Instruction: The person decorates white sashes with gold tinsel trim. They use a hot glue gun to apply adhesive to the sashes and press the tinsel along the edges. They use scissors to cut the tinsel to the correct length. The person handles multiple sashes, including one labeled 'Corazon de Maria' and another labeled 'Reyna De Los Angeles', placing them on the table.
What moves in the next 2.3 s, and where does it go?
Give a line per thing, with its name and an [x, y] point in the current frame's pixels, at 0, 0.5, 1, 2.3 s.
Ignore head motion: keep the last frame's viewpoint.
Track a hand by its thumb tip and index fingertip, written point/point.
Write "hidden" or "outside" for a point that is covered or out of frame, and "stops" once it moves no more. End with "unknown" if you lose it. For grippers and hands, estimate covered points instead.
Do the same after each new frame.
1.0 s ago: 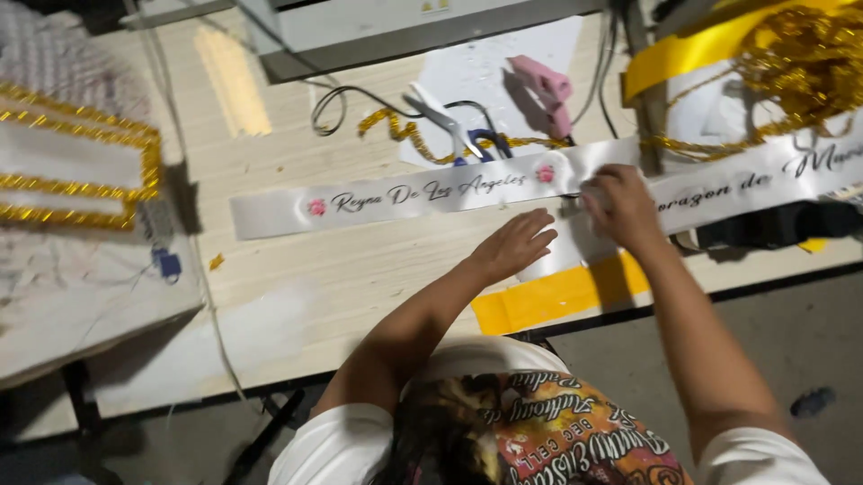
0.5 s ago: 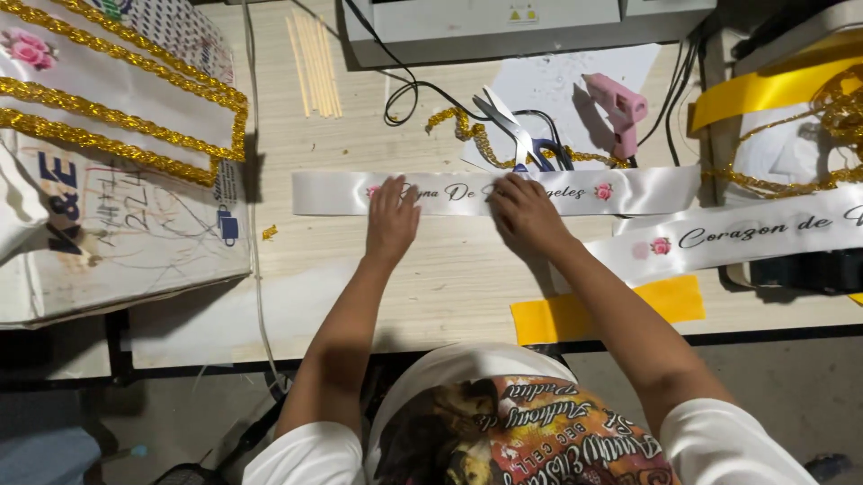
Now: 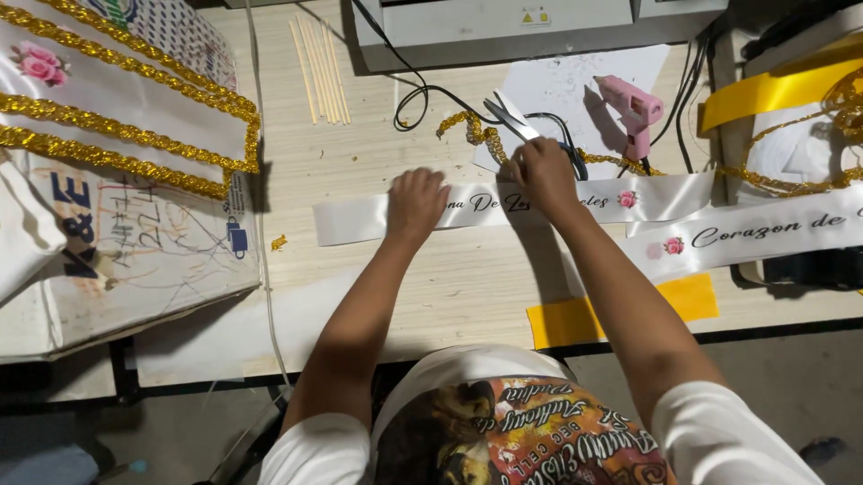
blue-handled scissors: [530, 135] [525, 132] [534, 110] [547, 166]
left hand: [449, 188]/[439, 176] [514, 184]/[520, 158] [514, 216]/[513, 197] [551, 195]/[555, 186]
right hand: [513, 166]/[519, 159] [524, 149]/[536, 141] [532, 117]/[543, 103] [623, 147]/[637, 137]

